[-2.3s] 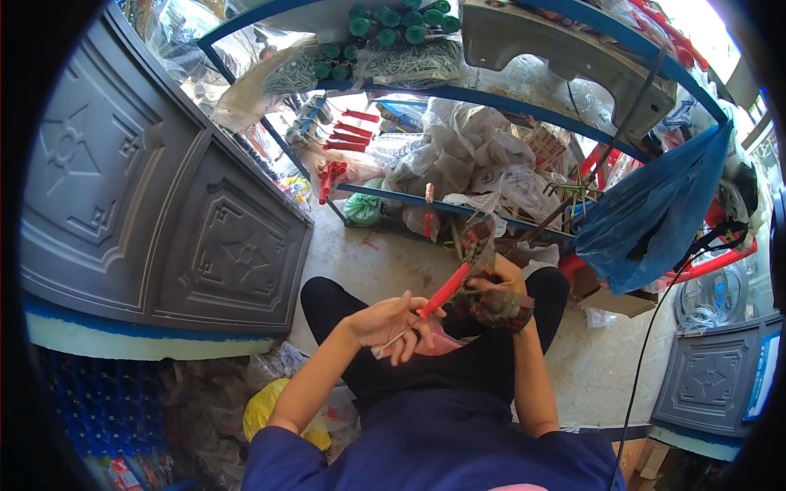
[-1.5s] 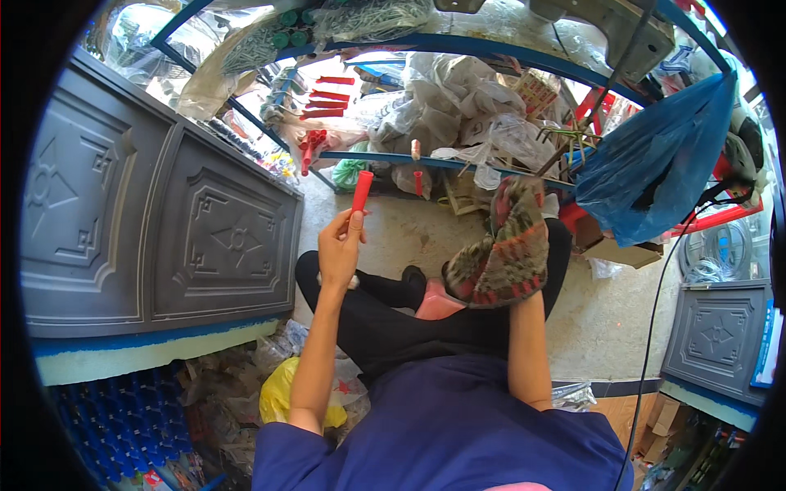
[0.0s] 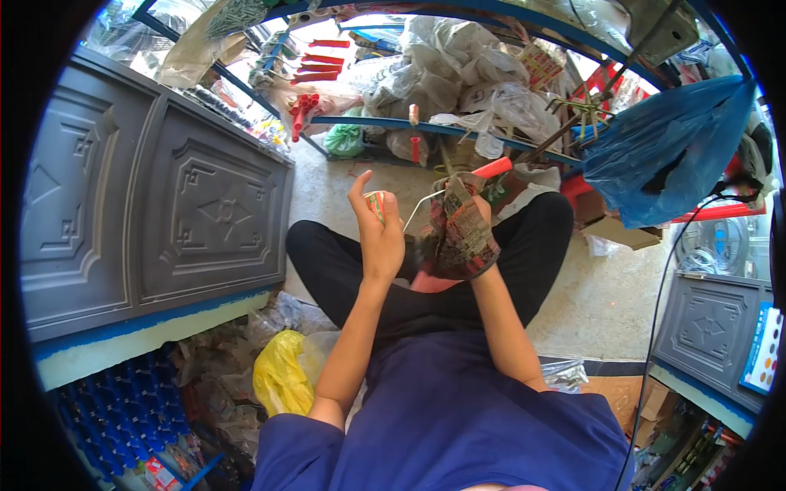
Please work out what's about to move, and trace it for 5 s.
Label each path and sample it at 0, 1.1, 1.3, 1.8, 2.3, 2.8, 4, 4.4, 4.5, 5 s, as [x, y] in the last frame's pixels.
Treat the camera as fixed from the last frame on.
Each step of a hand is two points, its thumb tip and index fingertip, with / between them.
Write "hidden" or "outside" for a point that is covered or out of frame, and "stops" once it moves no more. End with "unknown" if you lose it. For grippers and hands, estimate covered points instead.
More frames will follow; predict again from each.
patterned knitted rag: [457, 236] [445, 236] [456, 239] [435, 233] [443, 232] [439, 238] [440, 235] [429, 236] [438, 237] [420, 204]
small red-handled paint roller: [436, 193] [400, 137] [418, 128] [401, 139] stops
small red-handled paint roller: hidden hidden hidden hidden [308, 140] [308, 140] [299, 122] [252, 146] [264, 142] [421, 183]
red-handled paint roller with striped sleeve: hidden hidden hidden [281, 111] [269, 111] [251, 120] stops
left hand: [394, 195]/[375, 176] [401, 115]/[391, 106] [405, 116]/[398, 109] [297, 129]/[289, 132] [265, 131]/[264, 137] [300, 146]/[305, 152] [281, 129]/[281, 138] [256, 150]/[259, 158] [267, 146]/[265, 157] [405, 221]/[415, 229]
right hand: [457, 189]/[447, 189] [438, 212]/[430, 212] [446, 214]/[438, 215] [434, 222]/[425, 223] [429, 233]/[423, 223] [424, 230]/[424, 229] [427, 209]/[404, 215] [426, 210]/[404, 214] [429, 220]/[416, 218] [422, 185]/[410, 181]

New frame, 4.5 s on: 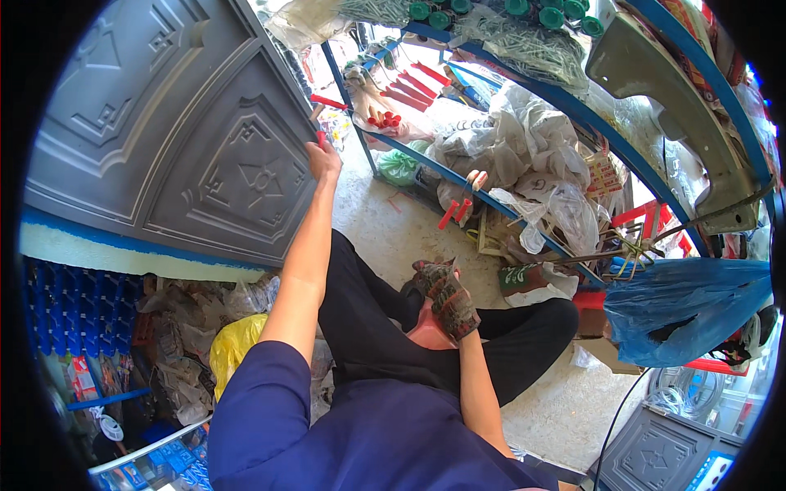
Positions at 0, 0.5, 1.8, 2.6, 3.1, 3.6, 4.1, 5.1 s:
patterned knitted rag: [446, 297] [450, 268] [506, 310] [478, 294] [468, 298] [482, 296] [503, 279] [475, 288]
small red-handled paint roller: [321, 134] [462, 252] [492, 301] [492, 278] [474, 268] [490, 273] [467, 290] [451, 301]
left hand: [321, 139]/[314, 148] [431, 280]/[437, 290] [453, 326]/[458, 341] [447, 300]/[449, 321] [456, 314]/[451, 305] [468, 307]/[462, 300] [435, 316]/[427, 299] [442, 299]/[437, 298]
right hand: [445, 279]/[432, 272] [459, 251]/[449, 242] [532, 292]/[530, 281] [469, 299]/[481, 300] [457, 305]/[461, 290] [481, 295]/[489, 291] [514, 274]/[527, 259] [469, 297]/[503, 274]

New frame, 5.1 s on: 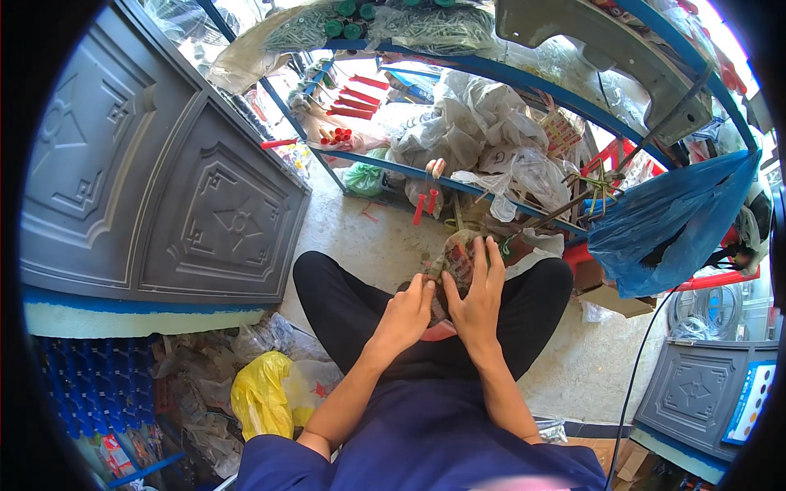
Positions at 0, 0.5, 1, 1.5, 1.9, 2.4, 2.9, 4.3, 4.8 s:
patterned knitted rag: [456, 264] [455, 302] [434, 305] [453, 287] [457, 278] [461, 296] [435, 273] [424, 255] [450, 262]
small red-handled paint roller: [437, 282] [419, 305] [419, 305] [427, 297] [444, 280] [442, 289] [424, 257] [437, 208] [497, 225]
left hand: [429, 283]/[425, 285] [446, 286]/[433, 289] [426, 294]/[424, 308] [431, 269]/[436, 293] [446, 281]/[450, 286] [443, 278]/[448, 284] [413, 250]/[428, 247] [428, 267]/[427, 252] [448, 302]/[450, 286]
right hand: [452, 274]/[478, 244] [458, 267]/[457, 274] [450, 291]/[443, 287] [476, 266]/[460, 261] [469, 264]/[469, 249] [486, 278]/[471, 262] [447, 276]/[452, 250] [448, 271]/[432, 263] [471, 245]/[459, 244]

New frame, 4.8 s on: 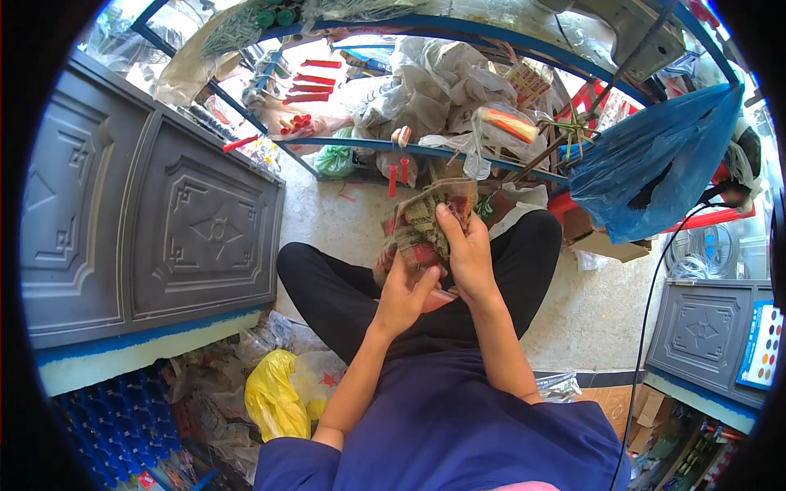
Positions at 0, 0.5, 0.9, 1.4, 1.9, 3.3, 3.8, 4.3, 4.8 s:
patterned knitted rag: [424, 231] [407, 283] [387, 291] [393, 277] [424, 256] [424, 241] [423, 270] [421, 259] [413, 260]
small red-handled paint roller: [467, 184] [403, 196] [347, 196] [356, 181] [362, 157] [389, 164] stops
left hand: [431, 272]/[430, 255] [391, 184]/[420, 187] [331, 171]/[354, 179] [335, 149]/[350, 158] [370, 138]/[369, 139] [420, 240]/[415, 236] [434, 230]/[429, 227] [459, 292]/[459, 289] [448, 264]/[448, 257]
right hand: [443, 210]/[431, 210] [413, 238]/[396, 245] [381, 270]/[368, 257] [393, 265]/[398, 256] [428, 248]/[419, 250] [441, 227]/[421, 226] [422, 242]/[411, 244] [431, 252]/[422, 255] [434, 249]/[426, 252]

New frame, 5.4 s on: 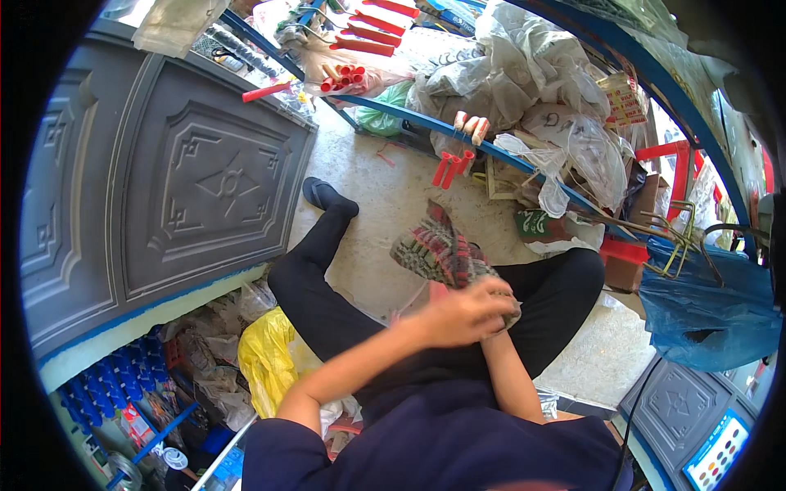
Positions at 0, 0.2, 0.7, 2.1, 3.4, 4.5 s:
patterned knitted rag: [445, 255] [469, 280] [466, 278] [455, 308] [469, 329] [461, 331]
red-handled paint roller with striped sleeve: [280, 88] [280, 88] [278, 95] [451, 266] [468, 270] [458, 254]
left hand: [491, 312]/[501, 298] [335, 109]/[336, 101] [274, 106]/[266, 102] [432, 322]/[428, 315] [425, 331]/[448, 342] [450, 327]/[432, 309]
right hand: [470, 257]/[460, 256] [481, 263]/[471, 263] [474, 256]/[464, 255] [464, 284]/[461, 272] [472, 333]/[469, 302] [457, 327]/[468, 308]

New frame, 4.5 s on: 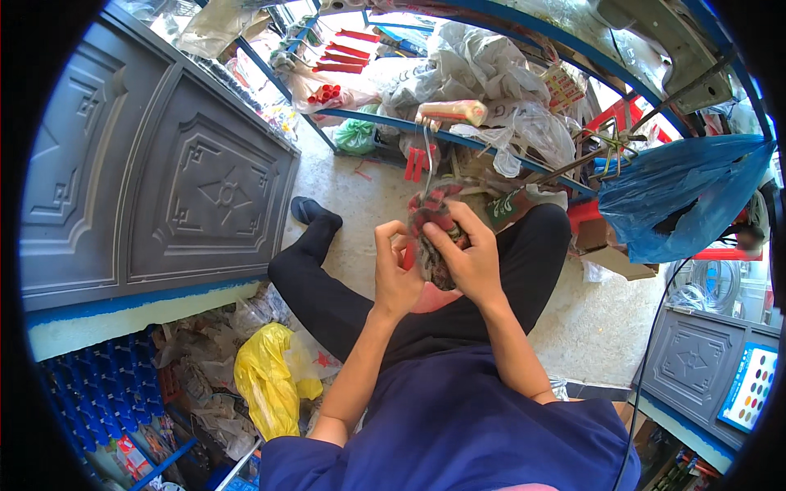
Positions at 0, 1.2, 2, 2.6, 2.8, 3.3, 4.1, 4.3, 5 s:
patterned knitted rag: [437, 233] [475, 206] [442, 206] [417, 215] [433, 223] [445, 230] [460, 217] [465, 214] [427, 241]
red-handled paint roller with striped sleeve: [427, 184] [451, 207] [437, 179] [427, 169] [462, 180] [412, 164] [472, 206] [480, 241] [441, 206]
left hand: [430, 247]/[412, 228] [428, 253]/[437, 246] [417, 224]/[424, 242] [408, 223]/[410, 216] [424, 239]/[424, 221] [413, 228]/[399, 219] [451, 262]/[438, 252] [450, 284]/[440, 275] [415, 260]/[429, 273]
right hand: [432, 225]/[439, 213] [493, 187]/[491, 167] [422, 221]/[450, 221] [444, 218]/[439, 206] [437, 223]/[448, 206] [459, 245]/[460, 224] [482, 192]/[474, 182] [493, 187]/[490, 171] [441, 222]/[433, 209]

